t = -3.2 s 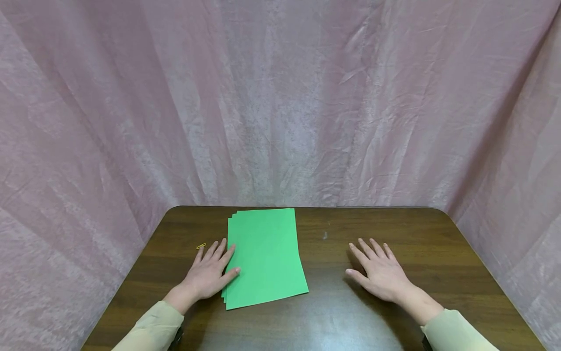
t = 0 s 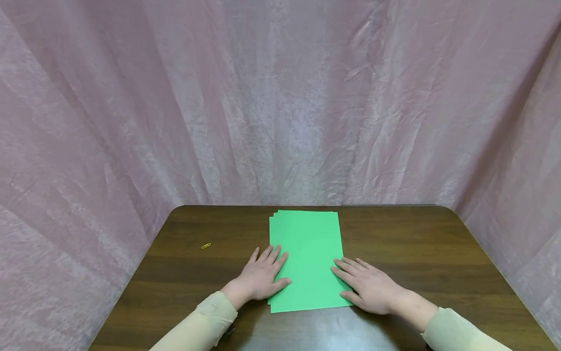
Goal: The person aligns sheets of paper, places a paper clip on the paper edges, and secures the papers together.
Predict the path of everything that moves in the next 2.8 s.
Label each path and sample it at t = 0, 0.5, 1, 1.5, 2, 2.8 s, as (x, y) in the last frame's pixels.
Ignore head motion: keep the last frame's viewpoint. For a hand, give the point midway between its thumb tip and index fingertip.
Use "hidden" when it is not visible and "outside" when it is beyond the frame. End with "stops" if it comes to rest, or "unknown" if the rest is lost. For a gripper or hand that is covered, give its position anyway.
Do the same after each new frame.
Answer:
stack of green paper sheets: (307, 259) (323, 260) (328, 260) stops
left hand: (286, 265) (301, 266) unknown
right hand: (333, 280) (349, 282) (355, 283) (354, 283) (358, 262) (378, 263)

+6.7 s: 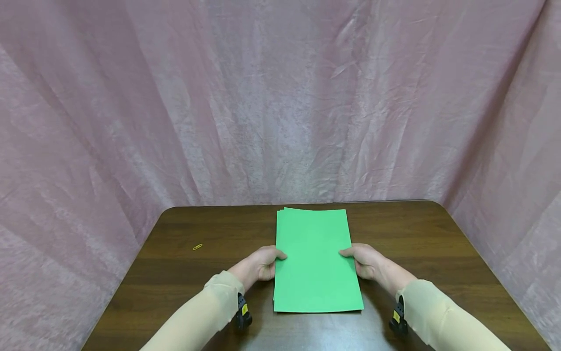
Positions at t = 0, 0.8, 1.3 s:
stack of green paper sheets: (316, 259) (313, 240) (312, 225)
left hand: (285, 252) (283, 235) (282, 228)
right hand: (335, 250) (337, 232) (336, 224)

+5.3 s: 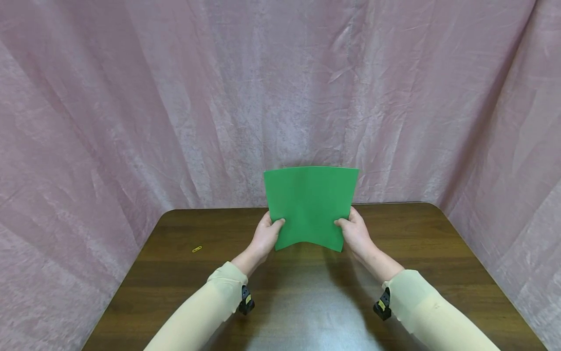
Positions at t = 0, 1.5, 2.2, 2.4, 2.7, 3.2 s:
left hand: (281, 214) (279, 202) (281, 203) stops
right hand: (332, 214) (332, 216) (334, 208) (336, 197) (338, 183) (336, 161)

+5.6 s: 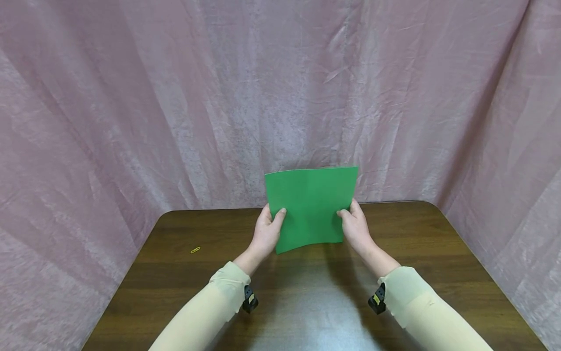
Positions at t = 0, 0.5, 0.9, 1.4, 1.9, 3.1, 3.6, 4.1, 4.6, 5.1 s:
stack of green paper sheets: (310, 207) (310, 205) (309, 207) (309, 223) (308, 238) (309, 254) stops
left hand: (282, 204) (283, 204) (282, 205) (280, 210) (280, 222) (281, 237) stops
right hand: (335, 204) (334, 207) (332, 205) (336, 212) (334, 225) (331, 242) stops

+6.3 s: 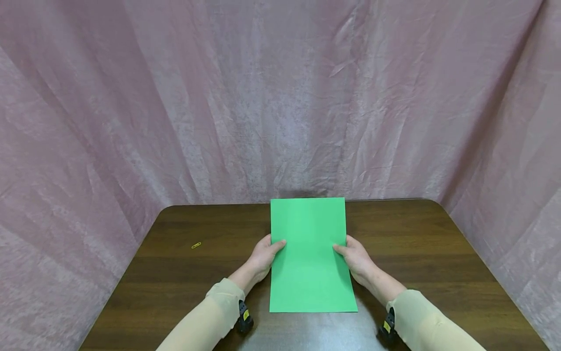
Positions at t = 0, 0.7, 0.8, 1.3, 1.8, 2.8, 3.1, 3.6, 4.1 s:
left hand: (281, 236) (269, 230) (265, 229) (244, 230) (219, 241) (203, 260) unknown

